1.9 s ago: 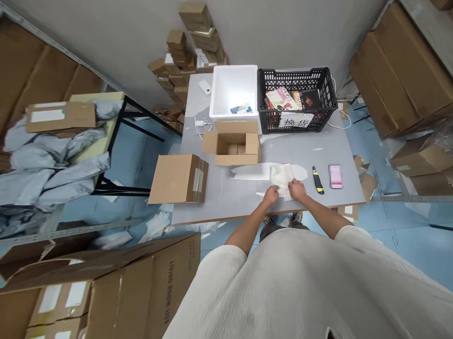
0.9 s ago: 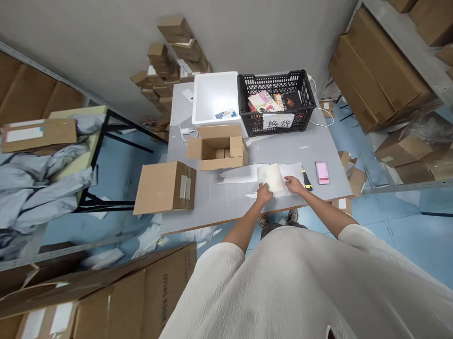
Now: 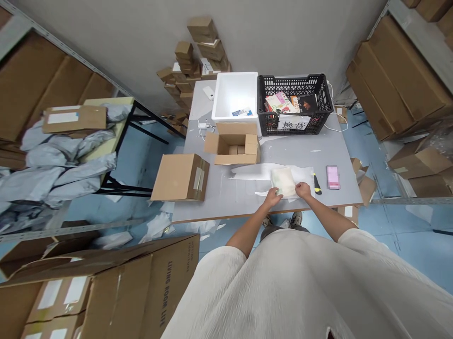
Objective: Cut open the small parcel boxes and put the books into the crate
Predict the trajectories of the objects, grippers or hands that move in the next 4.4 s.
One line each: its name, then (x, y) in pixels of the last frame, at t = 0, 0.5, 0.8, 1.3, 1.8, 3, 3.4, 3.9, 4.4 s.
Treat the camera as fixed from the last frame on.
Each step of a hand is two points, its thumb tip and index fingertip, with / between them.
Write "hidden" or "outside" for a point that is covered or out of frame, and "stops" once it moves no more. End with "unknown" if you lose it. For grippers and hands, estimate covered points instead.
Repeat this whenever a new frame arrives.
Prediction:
green and cream book: (284, 182) (280, 180) (283, 182) (283, 183) (285, 183) (307, 182) (306, 183) (306, 183) (301, 182)
white foam wrapping sleeve: (294, 180) (291, 180) (287, 183) (283, 182) (274, 183) (280, 182) (284, 178) (284, 176) (274, 175)
left hand: (282, 195)/(279, 189) (276, 188)/(275, 182) (267, 188)/(265, 180) (270, 196)/(270, 190) (272, 200)/(272, 192) (273, 194)/(274, 188) (290, 189)/(292, 183) (292, 188)/(293, 187) (276, 187)/(278, 184)
right hand: (297, 190)/(294, 189) (288, 184)/(287, 183) (271, 187)/(272, 187) (287, 187)/(287, 183) (287, 186)/(294, 184) (312, 185)/(314, 181) (313, 186)/(314, 183) (314, 187)/(313, 185) (308, 185)/(307, 182)

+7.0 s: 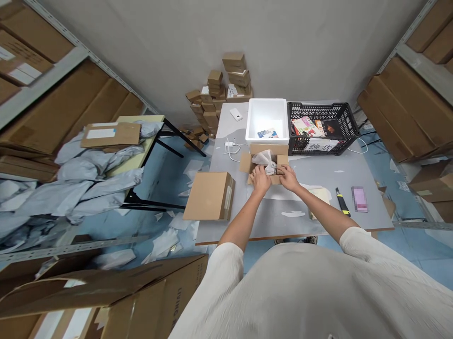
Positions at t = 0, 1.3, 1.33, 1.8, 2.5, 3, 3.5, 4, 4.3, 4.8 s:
green and cream book: (320, 199) (317, 200) (318, 200) (322, 200) (315, 201) (314, 201) (314, 201) (300, 203) (293, 205) (294, 207)
left hand: (266, 176)/(266, 167) (312, 203)/(306, 196) (312, 203)/(305, 196) (315, 197)/(314, 197) (306, 211)/(310, 205) (312, 218)/(310, 206) (313, 215)/(310, 208) (295, 205)/(291, 199) (287, 212)/(284, 206) (290, 218)/(285, 209)
right hand: (281, 177)/(276, 169) (325, 204)/(322, 199) (325, 204)/(322, 199) (333, 196)/(330, 196) (325, 209)/(322, 206) (323, 208)/(321, 207) (321, 201)/(321, 205) (306, 207)/(305, 208) (304, 213)/(302, 209) (302, 211)/(301, 209)

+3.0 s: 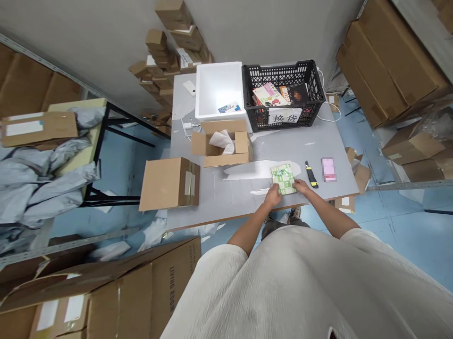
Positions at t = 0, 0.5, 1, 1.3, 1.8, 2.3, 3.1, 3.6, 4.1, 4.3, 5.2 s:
green and cream book: (283, 179) (282, 179) (265, 182) (261, 185) (262, 187) (284, 182) (273, 184) (273, 185) (282, 182) (284, 175) (278, 135)
left hand: (281, 195)/(280, 184) (281, 193)/(280, 186) (261, 185)/(258, 179) (256, 193)/(253, 187) (259, 197)/(255, 189) (278, 194)/(278, 189) (269, 189)/(264, 185) (270, 191)/(267, 189) (282, 187)/(275, 186) (284, 181)/(277, 180) (268, 151)/(264, 143)
right hand: (292, 185)/(291, 184) (289, 178)/(290, 182) (273, 185)/(273, 186) (272, 191)/(271, 188) (270, 190)/(269, 188) (289, 186)/(291, 185) (280, 191)/(280, 187) (280, 192)/(281, 188) unknown

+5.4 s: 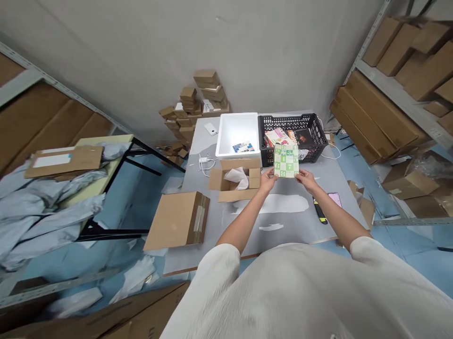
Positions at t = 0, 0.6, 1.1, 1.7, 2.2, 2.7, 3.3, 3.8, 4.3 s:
green and cream book: (286, 160) (282, 137) stops
white foam wrapping sleeve: (237, 177) (237, 177) (237, 177) (237, 177) (237, 177) (237, 177) (275, 173) (342, 182) (406, 197)
small open cardboard box: (236, 180) (236, 180) (236, 180) (239, 182) (244, 182) (244, 181) (276, 176) (338, 184) (397, 199)
left hand: (279, 174)/(276, 167) (272, 156)/(269, 152) (253, 173)/(253, 168) (221, 187)/(215, 182) (237, 202)/(231, 191) (234, 190)/(231, 191) (258, 189)/(258, 191) (312, 189)/(314, 188) (364, 194)/(368, 184)
right hand: (293, 174)/(294, 171) (284, 154)/(286, 152) (276, 175)/(276, 174) (264, 186)/(264, 182) (262, 183)/(261, 182) (262, 187)/(263, 186) (295, 187)/(297, 182) (352, 204)/(355, 198) unknown

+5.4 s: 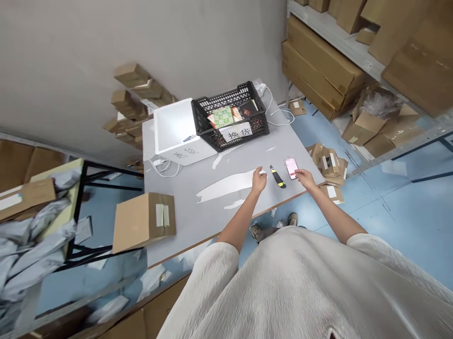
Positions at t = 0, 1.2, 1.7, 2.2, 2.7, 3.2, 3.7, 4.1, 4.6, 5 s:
taped cardboard parcel box: (145, 221) outside outside outside outside (49, 264) (90, 241) (87, 250) (110, 246) (103, 251)
left hand: (264, 173)/(263, 167) (151, 236)/(150, 228) (137, 247)/(124, 242) (146, 242)/(138, 238) (175, 221)/(167, 215) (219, 210)/(214, 202) (219, 207)/(212, 199) (223, 207)/(213, 208) (219, 205)/(211, 194) (217, 195)/(208, 189)
right hand: (296, 175)/(294, 172) (180, 220)/(178, 219) (158, 237)/(156, 229) (161, 231)/(162, 219) (193, 212)/(202, 192) (237, 206)/(242, 190) (245, 190)/(246, 180) (234, 175)/(231, 164) (253, 188)/(256, 182) (246, 180)/(251, 170)

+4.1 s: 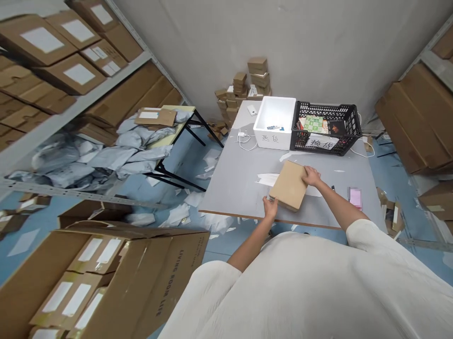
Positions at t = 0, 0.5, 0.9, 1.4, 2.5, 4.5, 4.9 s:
taped cardboard parcel box: (290, 186) (293, 191) (294, 193) (294, 178) (296, 181) (293, 183) (276, 178)
left hand: (279, 198)/(268, 193) (278, 194)/(275, 181) (280, 185)/(273, 176) (279, 177)/(270, 172) (282, 184)/(274, 172) (286, 187)/(284, 177) (274, 184)/(274, 173)
right hand: (303, 176)/(303, 166) (313, 197)/(315, 192) (313, 186)/(317, 180) (316, 183)/(318, 181) (316, 189)/(322, 180) (313, 186)/(312, 183) (287, 185)/(289, 179)

